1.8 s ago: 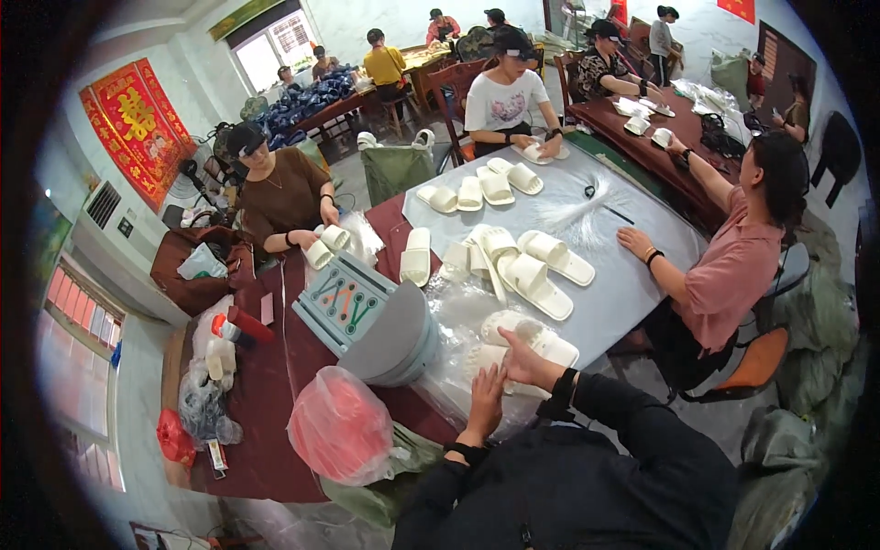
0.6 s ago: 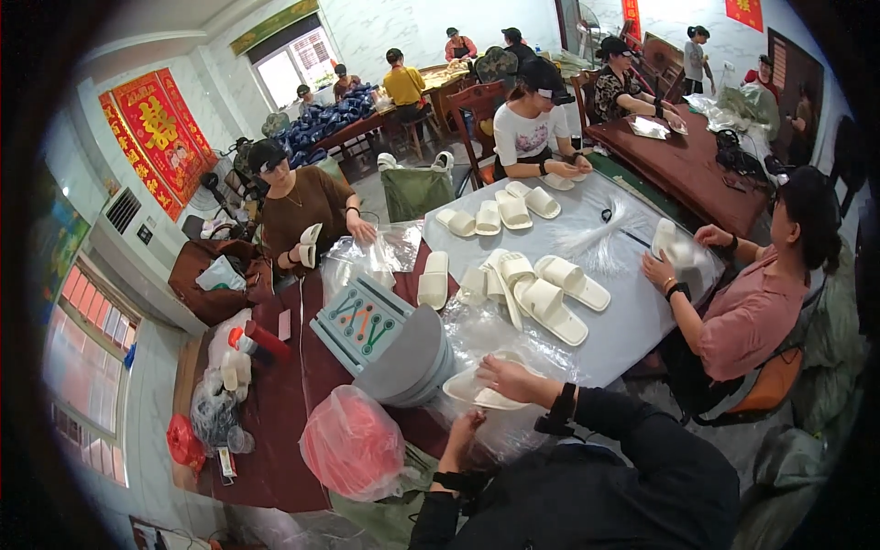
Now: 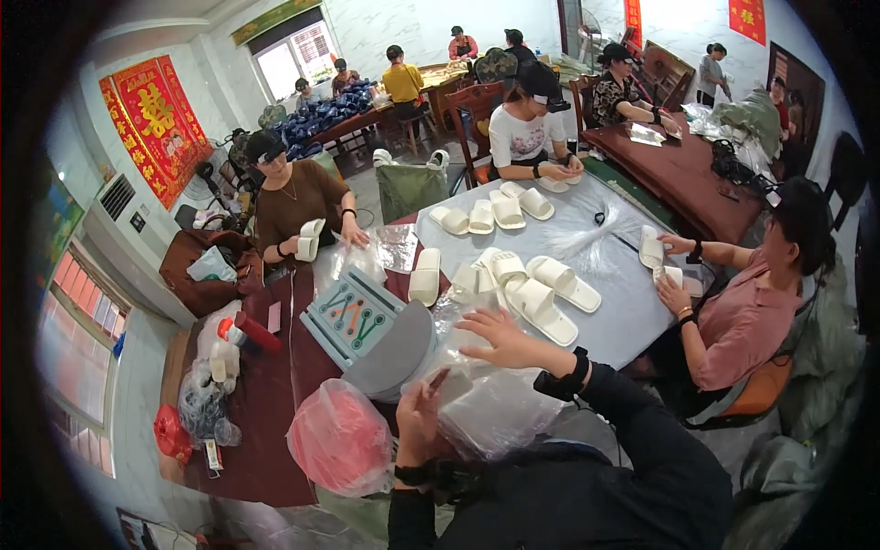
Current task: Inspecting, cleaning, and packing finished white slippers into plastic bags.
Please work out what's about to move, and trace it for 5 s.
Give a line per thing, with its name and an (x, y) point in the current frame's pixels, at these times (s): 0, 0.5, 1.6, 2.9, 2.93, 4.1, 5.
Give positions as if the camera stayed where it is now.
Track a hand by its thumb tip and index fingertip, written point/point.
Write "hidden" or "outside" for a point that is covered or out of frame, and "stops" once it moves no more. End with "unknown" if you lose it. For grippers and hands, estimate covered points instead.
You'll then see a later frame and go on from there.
pair of white slippers: (451, 374) (470, 398) (460, 385) (374, 494) (368, 498) hidden hidden
clear plastic bag: (451, 371) (471, 395) (466, 385) (368, 495) (362, 498) hidden hidden
green woven sack: (360, 511) hidden (387, 487) (416, 496) (413, 499) (410, 474) (410, 474)
left hand: (427, 387)/(438, 396) (463, 425)/(459, 443) (417, 488)/(428, 485) (435, 548)/(432, 549) (431, 549)/outside (374, 433)/(380, 436) (499, 406)/(503, 387)
right hand: (467, 354)/(461, 327) (504, 404)/(467, 362) (512, 383)/(496, 365) (402, 498)/(396, 490) (398, 503)/(393, 495) (385, 487)/(373, 471) (445, 342)/(445, 348)

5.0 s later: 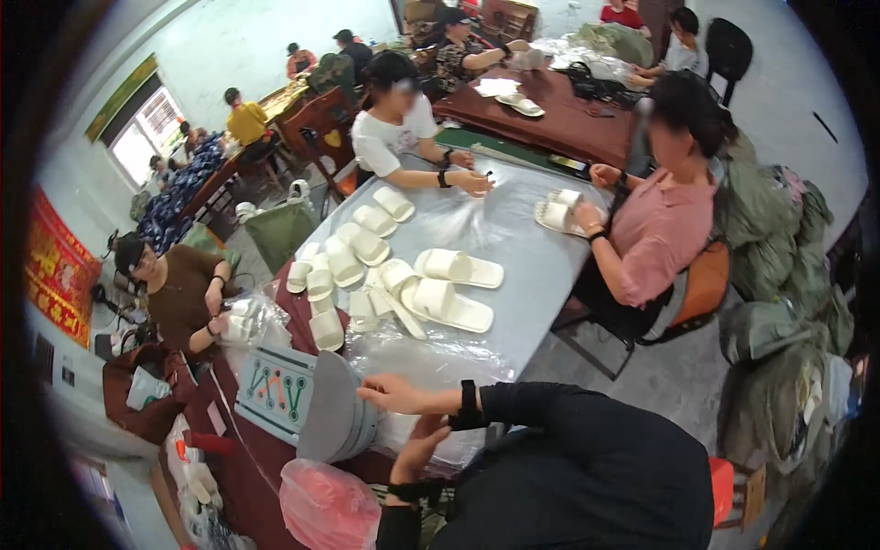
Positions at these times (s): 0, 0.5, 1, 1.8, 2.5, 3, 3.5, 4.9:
left hand: (445, 425)/(440, 403) (477, 388)/(475, 376) (403, 385)/(406, 381) (394, 362)/(386, 355) (361, 352)/(366, 339) (332, 358)/(338, 343) (187, 407)/(187, 395) (177, 483)/(187, 497)
right hand: (360, 393)/(364, 396) (393, 393)/(388, 386) (410, 379)/(409, 374) (430, 442)/(414, 446) (418, 416)/(403, 432) (400, 432)/(394, 437) (387, 453)/(383, 446) (353, 484)/(336, 470)

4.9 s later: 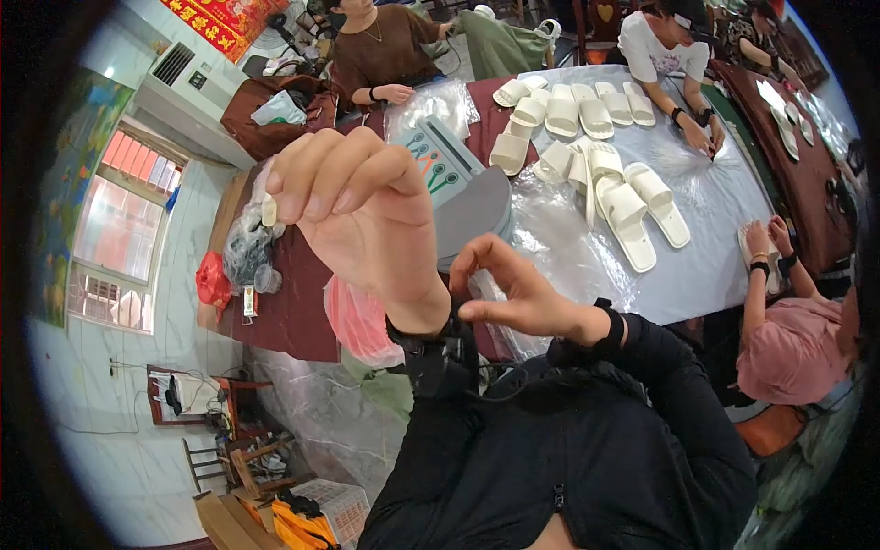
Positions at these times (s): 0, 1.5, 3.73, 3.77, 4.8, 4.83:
pair of white slippers: (641, 214) (641, 214) (621, 305) (624, 313) (580, 332) (582, 329)
left hand: (276, 175)/(277, 199) (526, 307)/(533, 303) (542, 333)/(544, 328) (544, 329)/(546, 325) (524, 307)/(529, 290) (525, 307)/(529, 289)
right hand: (470, 304)/(464, 278) (561, 257)/(559, 256) (648, 294)/(635, 293) (651, 297)/(638, 297) (597, 309)/(592, 311) (598, 307)/(593, 310)

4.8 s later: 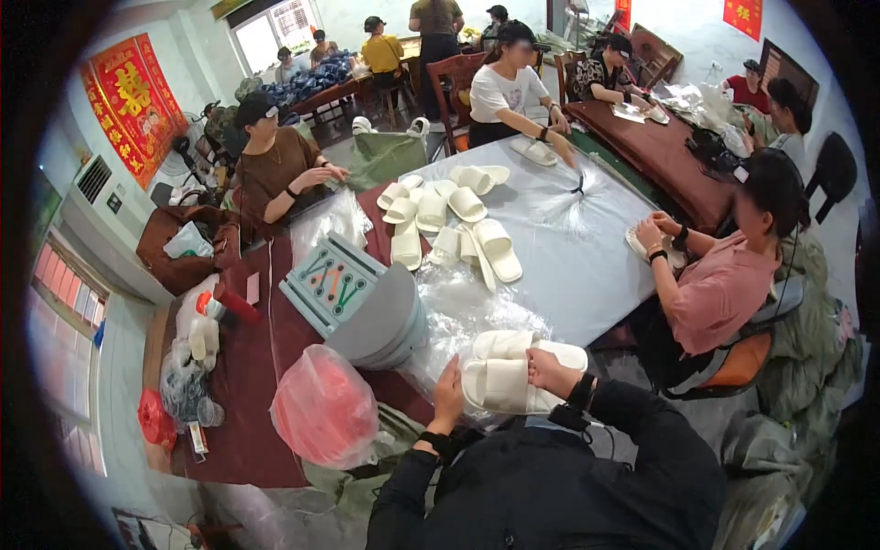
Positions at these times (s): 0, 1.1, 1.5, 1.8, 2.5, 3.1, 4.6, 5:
pair of white slippers: (517, 373) (476, 367) (478, 366) (475, 350) (447, 357) (444, 348) (429, 370) (371, 460)
clear plastic bag: (467, 344) (470, 356) (473, 352) (474, 345) (451, 347) (442, 340) (430, 361) (384, 457)
green woven sack: (364, 469) (364, 469) (364, 469) (364, 469) (364, 469) (364, 469) (394, 475) (381, 497)
left hand: (459, 373)/(456, 357) (451, 380)/(444, 378) (435, 376)/(453, 371) (433, 373)/(454, 369) (430, 365)/(444, 366) (424, 356)/(428, 353) (434, 486)/(410, 464) (430, 487)/(428, 481)
right hand: (524, 352)/(521, 355) (481, 357)/(479, 361) (471, 355)/(469, 356) (461, 348)/(458, 342) (466, 319)/(454, 323) (468, 292)/(454, 297) (478, 342)/(472, 327) (437, 432)/(414, 430)

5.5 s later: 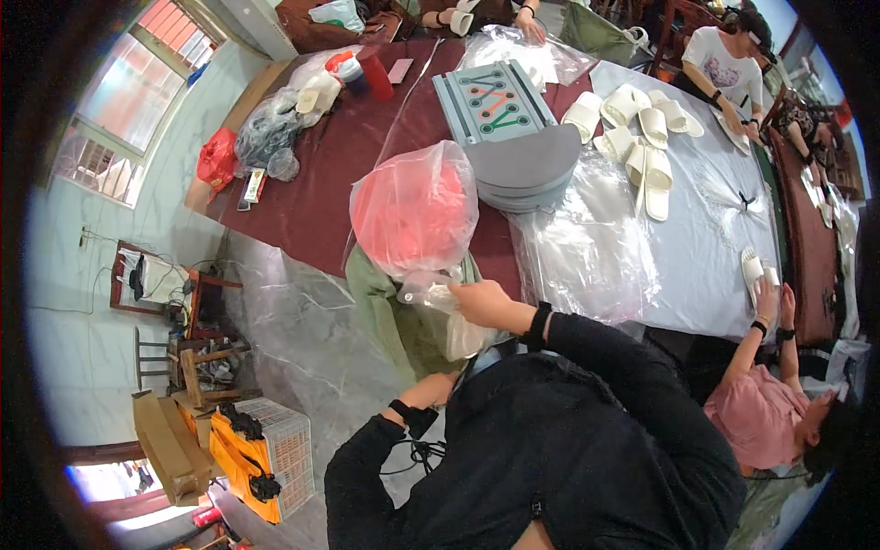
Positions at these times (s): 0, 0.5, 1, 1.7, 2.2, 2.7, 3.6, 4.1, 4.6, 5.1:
pair of white slippers: (650, 179) (650, 179) (650, 179) (650, 179) (649, 180) (653, 192) (587, 234) (587, 238) (572, 231) (594, 240)
green woven sack: (406, 323) (422, 313) (451, 303) stops
left hand: (449, 391)/(459, 372) (456, 378)/(466, 366) (481, 354)/(477, 348) (547, 300)/(557, 291) (549, 304)/(553, 294) (546, 307)/(553, 296) (553, 276)/(550, 269) (549, 254)/(553, 258) (552, 289)/(558, 285) (547, 306)/(559, 295)
right hand: (459, 309)/(456, 294) (465, 346)/(462, 331) (500, 326)/(503, 323) (613, 213)/(621, 190) (620, 201)/(623, 194) (655, 211)/(660, 204) (585, 272)/(581, 258) (585, 276)/(579, 261) (603, 258)/(613, 230) (584, 245)/(585, 231)

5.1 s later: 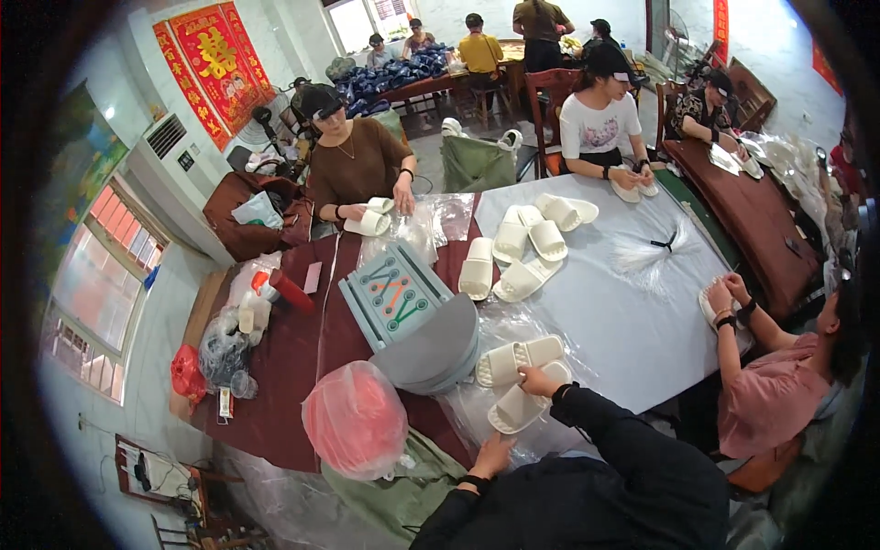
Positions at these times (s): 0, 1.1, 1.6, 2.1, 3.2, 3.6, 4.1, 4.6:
pair of white slippers: (524, 379) (559, 433) (566, 439) (578, 443) (555, 424) (532, 398) (522, 391) (521, 380)
clear plastic bag: hidden (506, 381) (507, 382) (510, 395) (518, 402) (527, 391) (518, 384) (514, 374)
left hand: (506, 451)/(513, 437) (516, 455)/(521, 440) (527, 449)/(524, 427) (522, 441)/(522, 432) (519, 433)/(526, 418) (517, 432)/(526, 416) (464, 385)/(475, 375) (454, 378)/(466, 368)
right hand: (517, 387)/(515, 372) (579, 406)/(572, 416) (592, 418)/(580, 428) (602, 406)/(585, 429) (563, 394)/(548, 399) (526, 384)/(511, 398) (523, 427)/(524, 393) (556, 396)/(554, 392)

